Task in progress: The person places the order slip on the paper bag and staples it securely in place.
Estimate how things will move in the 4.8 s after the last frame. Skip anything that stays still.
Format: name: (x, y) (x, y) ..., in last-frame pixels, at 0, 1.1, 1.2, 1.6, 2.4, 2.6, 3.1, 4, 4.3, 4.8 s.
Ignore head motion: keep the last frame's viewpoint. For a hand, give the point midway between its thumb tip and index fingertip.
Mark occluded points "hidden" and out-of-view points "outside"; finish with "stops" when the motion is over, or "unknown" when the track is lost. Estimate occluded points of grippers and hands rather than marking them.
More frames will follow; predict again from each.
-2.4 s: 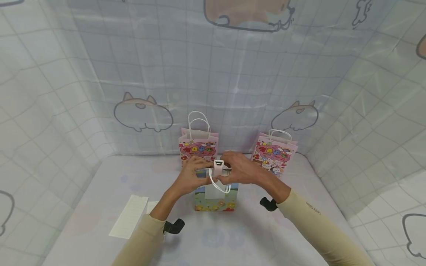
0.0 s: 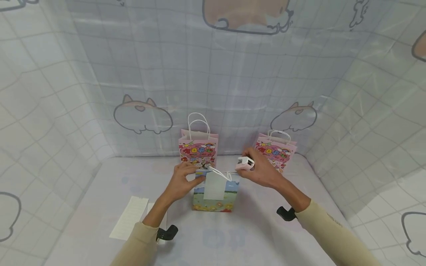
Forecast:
blue and green paper bag with stapled slip: (216, 191) (204, 190) (201, 189) (188, 186) (164, 177) (156, 173) (146, 170) (134, 169) (134, 168) (132, 165)
small pink stapler: (245, 163) (253, 175) (253, 179) (251, 193) (252, 204) stops
left hand: (198, 178) (187, 174) (183, 174) (167, 174) (138, 166) (131, 164) (117, 165) (106, 165) (105, 163) (103, 161)
right hand: (235, 166) (243, 177) (243, 181) (242, 195) (244, 206) stops

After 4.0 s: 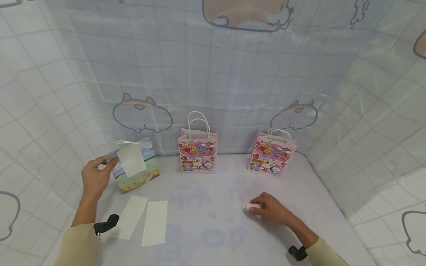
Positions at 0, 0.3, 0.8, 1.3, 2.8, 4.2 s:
left hand: (105, 164) (105, 162) (102, 160) (101, 163) (128, 194) (148, 209)
right hand: (244, 209) (244, 208) (244, 207) (244, 207) (243, 179) (226, 153)

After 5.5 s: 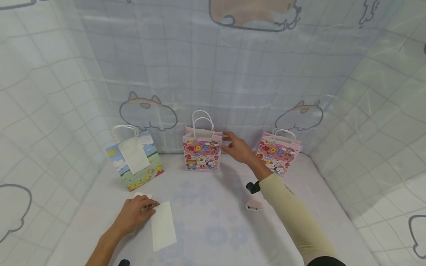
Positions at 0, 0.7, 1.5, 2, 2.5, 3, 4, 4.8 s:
pink cartoon paper bag: (202, 151) (202, 152) (206, 157) (207, 160) (205, 162) (207, 167) (211, 176) (213, 181)
white paper order slip: (163, 225) (162, 229) (170, 223) (188, 206) (202, 186) (205, 177) (208, 177) (212, 179)
left hand: (149, 211) (149, 213) (160, 204) (175, 192) (189, 180) (193, 173) (198, 170) (201, 170)
right hand: (216, 140) (215, 143) (218, 145) (220, 150) (218, 152) (221, 156) (225, 164) (228, 169)

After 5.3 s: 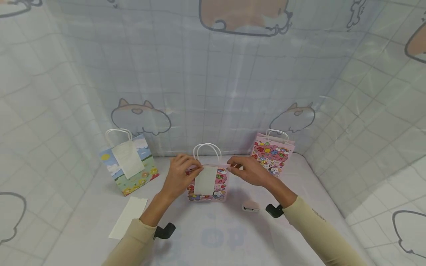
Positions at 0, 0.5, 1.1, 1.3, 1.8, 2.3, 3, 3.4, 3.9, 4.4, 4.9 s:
right hand: (222, 169) (210, 169) (210, 170) (210, 170) (210, 170) (212, 172) (213, 174) (220, 174) (237, 182) (245, 202) (247, 212)

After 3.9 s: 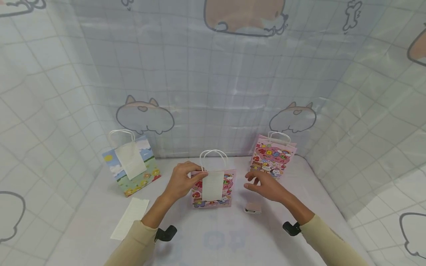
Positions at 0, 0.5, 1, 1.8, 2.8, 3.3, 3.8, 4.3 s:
small pink stapler: (252, 208) (252, 207) (253, 208) (253, 208) (249, 195) (248, 180) (248, 175) (247, 173)
right hand: (239, 184) (247, 204) (248, 213) (249, 212) (245, 198) (246, 182) (244, 177) (243, 173)

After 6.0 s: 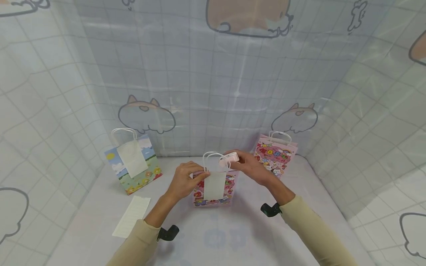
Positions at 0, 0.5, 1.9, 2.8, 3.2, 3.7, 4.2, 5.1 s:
small pink stapler: (229, 160) (225, 163) (222, 169) (219, 170) stops
right hand: (221, 161) (216, 165) (212, 175) stops

